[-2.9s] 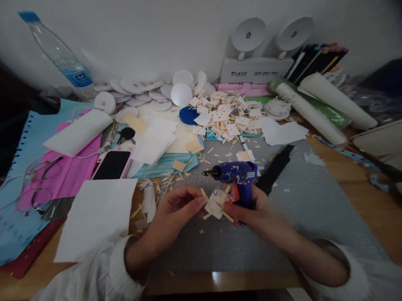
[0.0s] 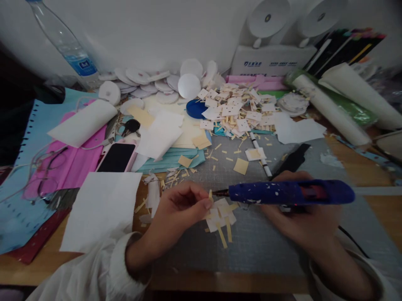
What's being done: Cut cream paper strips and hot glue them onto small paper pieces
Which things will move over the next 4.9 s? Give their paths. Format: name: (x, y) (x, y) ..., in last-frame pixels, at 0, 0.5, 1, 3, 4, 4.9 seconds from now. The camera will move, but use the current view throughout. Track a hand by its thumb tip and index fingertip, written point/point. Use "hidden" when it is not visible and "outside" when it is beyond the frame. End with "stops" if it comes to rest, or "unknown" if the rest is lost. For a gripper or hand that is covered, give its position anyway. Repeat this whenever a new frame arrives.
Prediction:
blue hot glue gun: (293, 193) (291, 193) (290, 193) (370, 193) stops
small white paper piece with cream strips: (220, 216) (220, 216) (220, 215) (222, 214) (235, 227) (229, 228)
left hand: (214, 199)/(208, 204) (213, 199)/(208, 205) (214, 199)/(207, 205) (214, 204)/(207, 205) (214, 218)/(218, 217) (214, 216)/(211, 220)
right hand: (258, 193)/(272, 188) (259, 191)/(271, 187) (258, 193)/(269, 186) (343, 258)/(362, 254) (233, 221)/(229, 231) (229, 226)/(230, 238)

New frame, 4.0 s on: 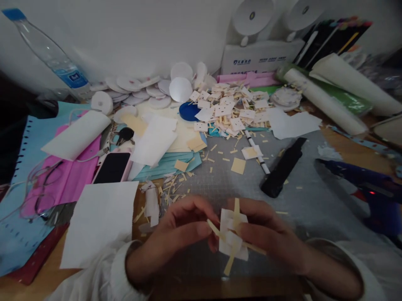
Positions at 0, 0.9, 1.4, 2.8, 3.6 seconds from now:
small white paper piece with cream strips: (233, 234) (226, 235) (225, 231) (227, 247) (239, 240)
left hand: (210, 226)/(215, 224) (210, 224)/(208, 228) (214, 219)/(205, 226) (219, 236)/(209, 242) (180, 225)/(184, 238)
right hand: (230, 228)/(228, 237) (226, 233)/(228, 246) (223, 233)/(227, 249) (219, 248)/(221, 255) (237, 235)/(224, 237)

